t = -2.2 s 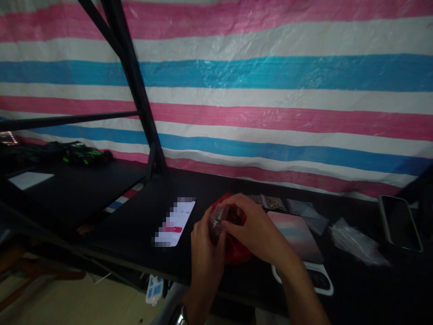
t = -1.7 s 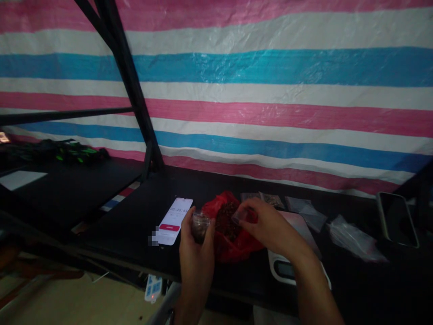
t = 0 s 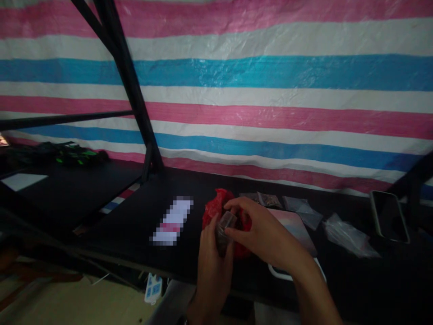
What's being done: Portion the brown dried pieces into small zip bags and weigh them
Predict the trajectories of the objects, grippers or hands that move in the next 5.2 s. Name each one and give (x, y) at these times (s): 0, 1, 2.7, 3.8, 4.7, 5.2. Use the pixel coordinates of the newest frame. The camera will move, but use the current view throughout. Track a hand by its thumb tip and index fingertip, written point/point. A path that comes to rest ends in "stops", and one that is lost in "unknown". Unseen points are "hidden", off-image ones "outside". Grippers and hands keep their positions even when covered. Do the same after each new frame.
small clear zip bag of brown pieces: (222, 237) (217, 235) hidden (201, 233) (213, 235) (207, 232)
small clear plastic scoop cup: (229, 219) (222, 219) (224, 222) (224, 225) (218, 219) (234, 223)
right hand: (231, 229)/(221, 211) (223, 230)/(214, 216) (229, 219)/(219, 217) (228, 222)/(224, 220) (226, 224)/(214, 218) (237, 230)/(230, 224)

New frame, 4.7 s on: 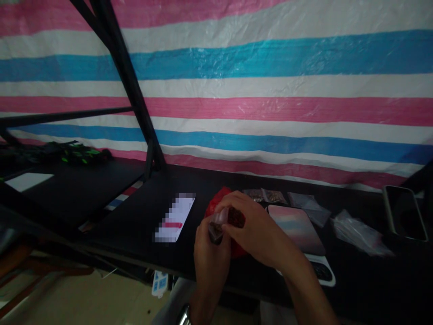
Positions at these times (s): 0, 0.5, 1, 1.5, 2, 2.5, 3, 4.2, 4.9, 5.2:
small clear zip bag of brown pieces: (215, 232) (209, 230) (199, 231) (211, 233) (211, 232) (206, 240) (239, 237) (298, 224) (299, 225) (309, 228)
small clear plastic scoop cup: (221, 217) (237, 220) (225, 224) (229, 216) (219, 212) (233, 219) hidden (241, 218) stops
left hand: (227, 226)/(220, 218) (220, 229)/(214, 220) (215, 229)/(206, 219) (224, 224)/(217, 221) (225, 224)/(216, 219) (220, 226)/(205, 224) (217, 222)/(225, 226) (258, 240)/(267, 237) (244, 240)/(254, 238) (256, 244)/(261, 238)
right hand: (229, 221)/(216, 215) (240, 227)/(233, 221) (229, 226)/(226, 221) (232, 216)/(230, 208) (229, 218)/(218, 208) (233, 216)/(229, 211) (250, 218)/(247, 223) (314, 205)/(303, 202) (299, 207)/(292, 206) (298, 213)/(296, 215)

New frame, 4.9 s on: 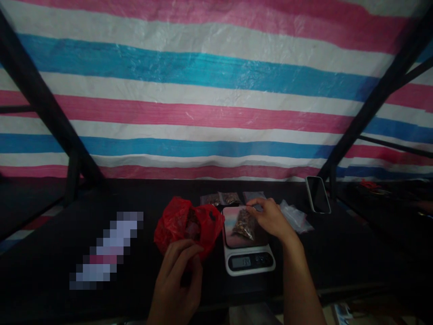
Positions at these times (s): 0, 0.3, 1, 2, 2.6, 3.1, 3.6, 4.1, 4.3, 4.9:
small clear zip bag of brown pieces: (245, 225) (242, 228) (182, 243) (175, 243) (178, 242) (183, 238) (188, 243) (189, 243) (191, 242) (190, 246)
left hand: (193, 254)/(203, 249) (204, 255)/(208, 247) (197, 240)/(191, 235) (188, 239)/(182, 232) (193, 237)/(188, 230) (195, 241)/(193, 224) (184, 232)/(186, 222) (184, 235)/(189, 227) (188, 237)/(189, 227) (188, 240)/(190, 227)
right hand: (249, 206)/(245, 206) (243, 214)/(242, 216) (250, 207)/(248, 208) (209, 209)/(202, 211) (205, 202)/(196, 200) (190, 229)/(184, 210) (212, 206)/(209, 199) (213, 206)/(209, 202) (214, 206)/(210, 201) (217, 206)/(212, 202)

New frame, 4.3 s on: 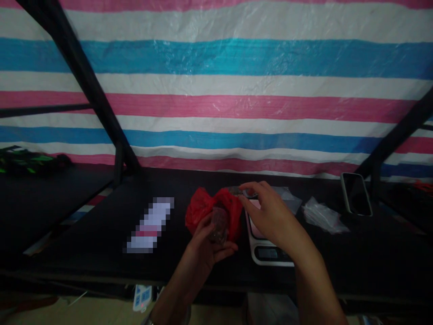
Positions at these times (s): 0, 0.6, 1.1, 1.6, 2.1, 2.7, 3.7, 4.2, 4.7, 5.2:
small clear zip bag of brown pieces: (219, 227) (219, 230) (219, 230) (213, 224) (210, 221) (271, 220) (269, 220) (269, 220) (269, 218) (255, 192)
red plastic bag of brown dried pieces: (213, 219) (213, 219) (213, 219) (213, 219) (213, 219) (213, 221) (215, 221) (215, 221) (207, 223) (208, 228)
left hand: (217, 221)/(215, 213) (219, 224)/(217, 214) (219, 224)/(216, 213) (215, 232)/(210, 209) (217, 239)/(205, 208) (204, 236)/(193, 212) (206, 223)/(201, 208) (209, 216)/(203, 208) (175, 222)/(171, 226) (177, 229)/(170, 234)
right hand: (242, 195)/(238, 190) (245, 195)/(239, 192) (244, 196)/(239, 192) (241, 198)/(234, 194) (214, 230)/(214, 223) (279, 204)/(275, 205) (283, 201)/(278, 206) (281, 203)/(277, 206) (279, 203)/(278, 208) (266, 177)/(264, 177)

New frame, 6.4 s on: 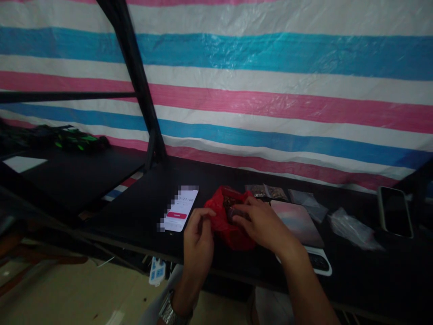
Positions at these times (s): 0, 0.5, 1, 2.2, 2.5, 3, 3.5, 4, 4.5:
small clear zip bag of brown pieces: (236, 211) (244, 206) (246, 204) (252, 202) (259, 192) (303, 213) (301, 221) stops
red plastic bag of brown dried pieces: (231, 219) (234, 220) (235, 220) (238, 220) (241, 218) (241, 219) (243, 219) (240, 218) (238, 218)
left hand: (208, 215)/(214, 216) (209, 213)/(214, 215) (210, 213)/(214, 215) (210, 212)/(215, 214) (218, 213)/(222, 217) (220, 213)/(221, 216) (224, 214)/(225, 216) (219, 214)/(218, 215) (214, 213)/(215, 214)
right hand: (235, 217)/(231, 208) (242, 209)/(239, 202) (243, 204)/(243, 181) (252, 199)/(249, 185) (262, 190)/(260, 188) (302, 204)/(302, 202) (321, 200)/(316, 200) (317, 199)/(311, 200) (303, 212)/(300, 208)

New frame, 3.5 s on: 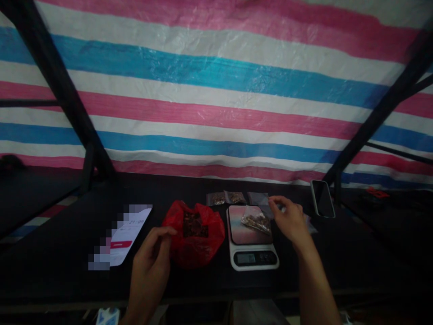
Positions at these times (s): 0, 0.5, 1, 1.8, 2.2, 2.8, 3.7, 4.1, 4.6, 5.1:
small clear zip bag of brown pieces: (255, 222) (255, 222) (254, 221) (149, 250) (161, 244) (158, 244) (164, 241) (151, 242) (158, 241) (161, 242)
small clear plastic scoop cup: hidden hidden hidden hidden hidden (193, 220) (164, 228) (192, 220) (187, 219) (160, 226)
red plastic bag of brown dried pieces: (194, 234) (192, 234) (190, 234) (178, 236) stops
left hand: (171, 234)/(175, 235) (165, 234)/(167, 235) (160, 234)/(163, 235) (164, 231)/(167, 229) (171, 234)/(166, 234) (170, 231)/(166, 230) (176, 231)/(174, 225) (165, 226)/(165, 226) (170, 231)/(170, 228) (173, 233)/(173, 228)
right hand: (269, 200)/(267, 201) (265, 200)/(262, 201) (257, 214)/(255, 210) (186, 228)/(174, 228) (198, 224)/(195, 224) (191, 215)/(195, 212) (167, 235)/(161, 221) (189, 219)/(188, 213) (189, 211)/(196, 205) (163, 233)/(159, 217)

